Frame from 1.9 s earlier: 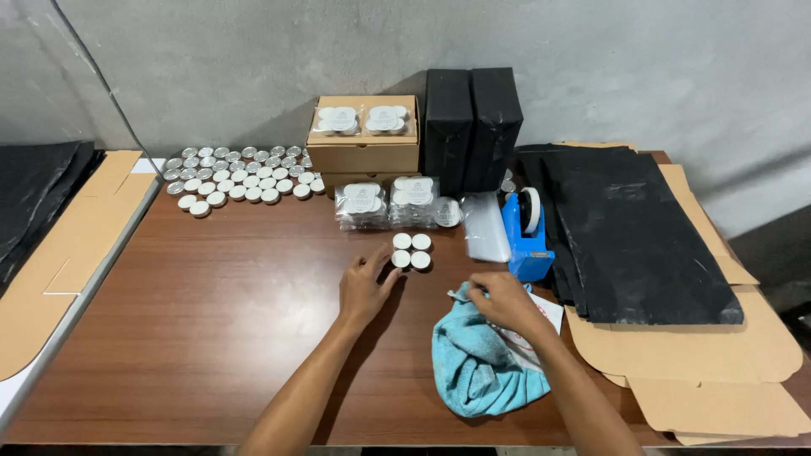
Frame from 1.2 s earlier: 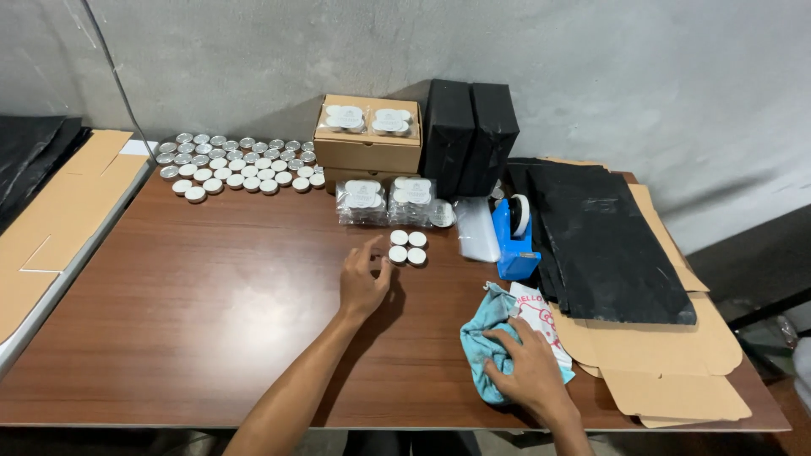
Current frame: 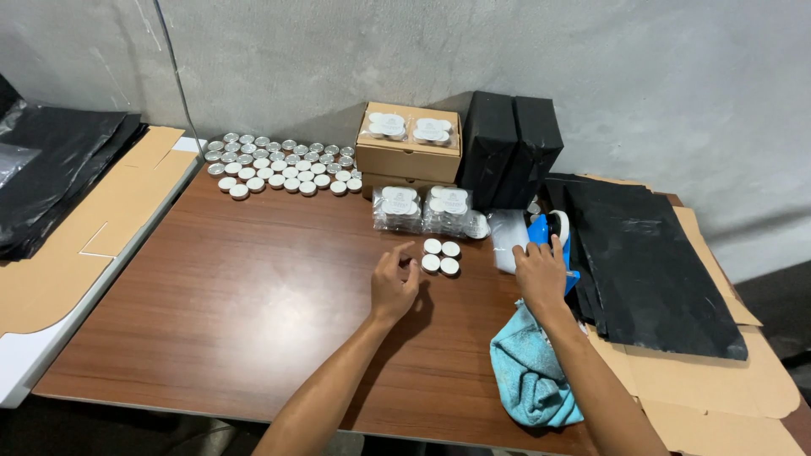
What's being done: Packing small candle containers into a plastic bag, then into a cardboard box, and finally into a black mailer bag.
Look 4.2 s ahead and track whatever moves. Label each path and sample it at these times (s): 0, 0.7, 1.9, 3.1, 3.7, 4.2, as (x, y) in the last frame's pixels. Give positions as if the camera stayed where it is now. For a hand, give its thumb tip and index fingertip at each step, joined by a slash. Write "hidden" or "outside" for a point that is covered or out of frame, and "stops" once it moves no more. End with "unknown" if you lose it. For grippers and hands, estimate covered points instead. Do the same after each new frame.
small white tealight candle: (450, 266) (450, 266) (450, 266) (450, 263) (475, 242) (462, 262)
small clear plastic bag: (509, 238) (540, 263) (428, 246) (421, 246) (430, 248) (433, 257)
left hand: (413, 264)/(414, 246) (409, 259)/(411, 243) (386, 243)/(392, 243) (396, 242)/(393, 239) (405, 247)/(402, 250) (411, 258)/(407, 253)
right hand: (524, 261)/(521, 256) (555, 249)/(553, 246) (481, 251)/(482, 249) (442, 277)/(458, 260) (472, 249)/(476, 232) (463, 275)/(456, 249)

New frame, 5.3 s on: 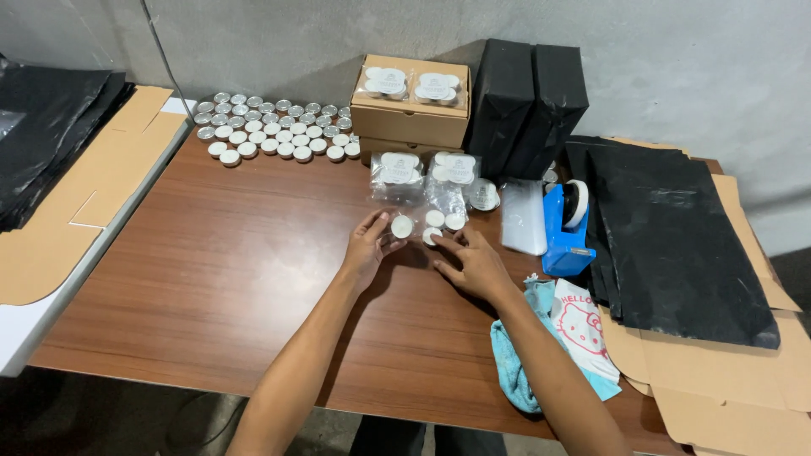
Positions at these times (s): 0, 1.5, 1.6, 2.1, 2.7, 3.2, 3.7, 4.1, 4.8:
small white tealight candle: (402, 227) (418, 251) (418, 252) (414, 251) (399, 239) (410, 248) (415, 256) (412, 254) (401, 246)
small white tealight candle: (432, 237) (456, 239) (450, 240) (439, 251) (389, 216) (405, 225) (415, 234) (410, 233) (396, 223)
small white tealight candle: (455, 222) (455, 222) (455, 222) (455, 222) (454, 221) (480, 223) (466, 249) (433, 252) (421, 240)
small white tealight candle: (435, 218) (435, 218) (435, 218) (435, 218) (435, 218) (435, 218) (435, 218) (435, 218) (453, 237)
small clear plastic bag: (421, 209) (439, 238) (439, 239) (440, 245) (410, 217) (435, 229) (443, 242) (437, 239) (422, 226)
left hand: (387, 214)/(393, 208) (419, 247)/(419, 235) (420, 250)/(418, 235) (421, 252)/(419, 237) (406, 225)/(402, 215) (419, 241)/(417, 225) (419, 253)/(422, 235) (421, 254)/(419, 228) (415, 241)/(404, 219)
right hand: (435, 264)/(434, 243) (461, 254)/(460, 218) (458, 254)/(462, 224) (465, 261)/(448, 261) (459, 247)/(453, 226) (479, 234)/(490, 215) (469, 263)/(460, 231) (471, 244)/(465, 219) (451, 251)/(452, 237)

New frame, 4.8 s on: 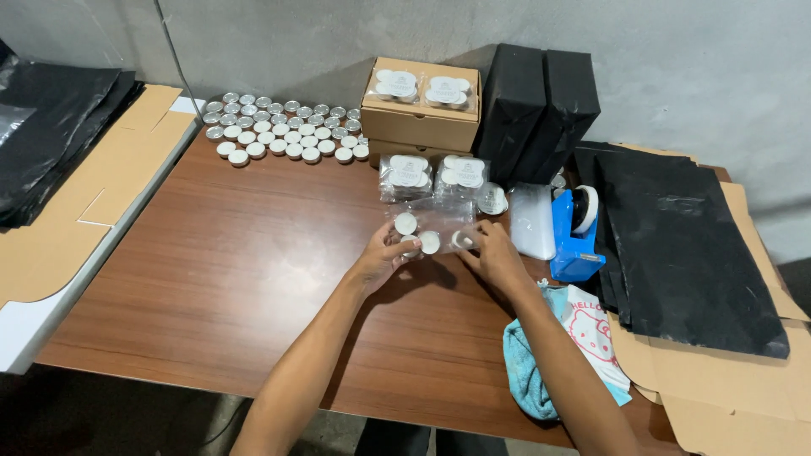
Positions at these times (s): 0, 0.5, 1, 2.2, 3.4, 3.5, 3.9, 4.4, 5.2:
small white tealight candle: (409, 247) (413, 246) (419, 253) (416, 255) (444, 257) (462, 265) stops
small white tealight candle: (405, 224) (411, 225) (421, 232) (401, 237) (426, 248) (440, 262) stops
small white tealight candle: (430, 242) (433, 246) (442, 257) (432, 248) (457, 243) (468, 248) stops
small white tealight candle: (461, 239) (501, 225) (477, 241) (419, 227) (438, 234) (446, 246) (440, 252) stops
small clear plastic bag: (431, 228) (439, 230) (446, 242) (424, 235) (443, 238) (454, 246) (450, 256) (451, 246) (450, 246)
round white paper label: hidden hidden hidden hidden hidden hidden hidden (492, 194) (507, 172)
left hand: (424, 243)/(413, 221) (428, 248)/(419, 225) (433, 259)/(427, 236) (421, 237)/(421, 224) (431, 237)/(431, 230) (431, 244)/(434, 237) (430, 244)/(435, 237) (430, 246)/(445, 236) (432, 245)/(448, 234)
right hand: (458, 253)/(460, 240) (492, 238)/(500, 214) (478, 259)/(476, 232) (582, 455)/(509, 416) (456, 228)/(451, 230) (468, 227)/(467, 234) (483, 223)/(469, 232) (487, 208)/(496, 187) (509, 178)/(515, 176)

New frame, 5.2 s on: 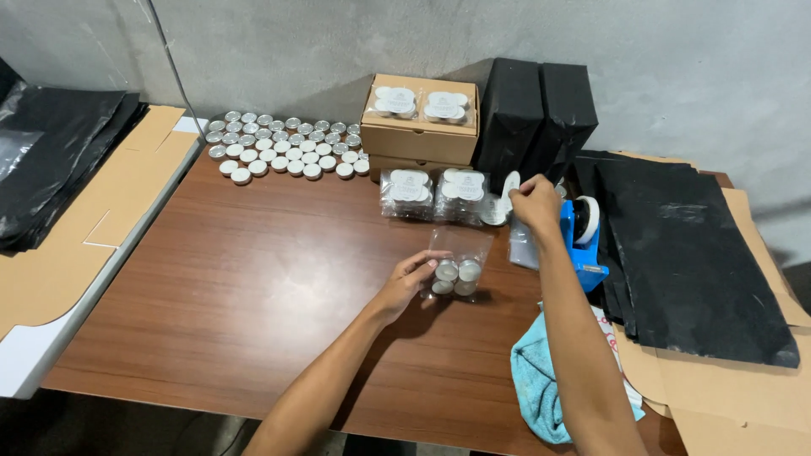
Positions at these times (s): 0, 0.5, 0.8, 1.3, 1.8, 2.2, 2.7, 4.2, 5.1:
small clear plastic bag: (456, 266) (458, 266) (457, 266) (461, 274) (462, 271) (461, 271) (461, 272) (472, 278) (468, 281)
round white paper label: (511, 189) (483, 208) (472, 231) (463, 268) (463, 275) (461, 276) (459, 278) hidden hidden
left hand: (438, 265)/(453, 254) (440, 268)/(456, 254) (441, 265)/(458, 253) (443, 267)/(455, 256) (443, 264)/(456, 252) (444, 264)/(457, 253) (444, 261)/(456, 252) (444, 282)/(440, 283) (455, 293)/(459, 276)
right hand: (513, 194)/(518, 193) (491, 216)/(487, 203) (478, 227)/(476, 229) (464, 253)/(471, 260) (464, 256)/(466, 258) (464, 263)/(466, 263) (459, 263)/(462, 265) (505, 266)/(516, 251) (479, 293)/(484, 275)

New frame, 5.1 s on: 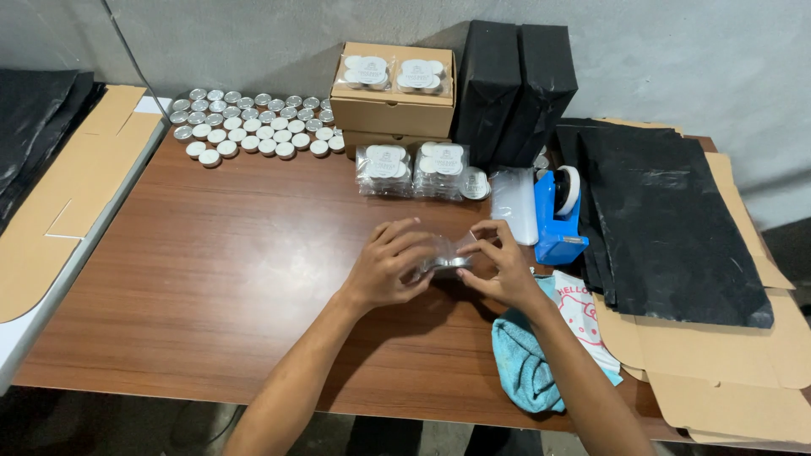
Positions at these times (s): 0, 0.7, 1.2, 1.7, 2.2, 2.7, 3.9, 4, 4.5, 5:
small clear plastic bag: (445, 258) (448, 266) (446, 266) (445, 270) (445, 271) (452, 281) (441, 263) (438, 259) (381, 156) (384, 163)
round white paper label: hidden hidden hidden hidden hidden hidden (441, 262) (438, 257) (381, 154) (384, 161)
left hand: (432, 271)/(434, 254) (426, 275)/(423, 261) (425, 277)/(421, 264) (429, 283)/(423, 265) (434, 284)/(426, 271) (437, 294)/(432, 288) (427, 261)/(425, 246) (425, 257)/(423, 244) (364, 150)/(353, 144) (346, 190)/(337, 181)
right hand: (456, 270)/(461, 252) (498, 239)/(503, 237) (575, 227)/(574, 227) (573, 248)/(574, 254) (577, 254)/(575, 262) (450, 264)/(447, 261) (452, 260)/(454, 243) (450, 256)/(457, 234) (621, 254)/(630, 250) (725, 339)/(776, 338)

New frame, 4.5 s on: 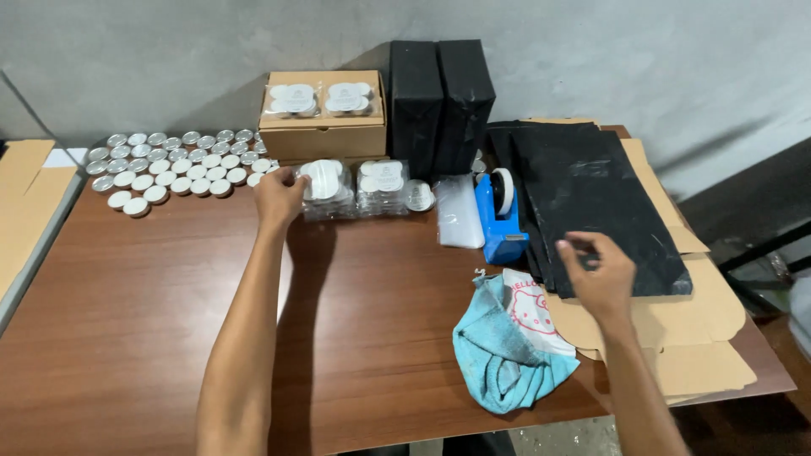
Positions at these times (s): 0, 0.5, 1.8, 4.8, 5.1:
flat unfolded cardboard box: (653, 323) (650, 331) (674, 320) (490, 253) (412, 312)
left hand: (305, 177)/(293, 173) (291, 220)/(279, 212) (281, 283)/(283, 278) (268, 299)/(277, 299) (120, 314)/(110, 296)
right hand: (559, 243)/(567, 237) (664, 305)/(706, 296) (716, 294)/(748, 291) (763, 328)/(743, 249) (695, 380)/(623, 299)

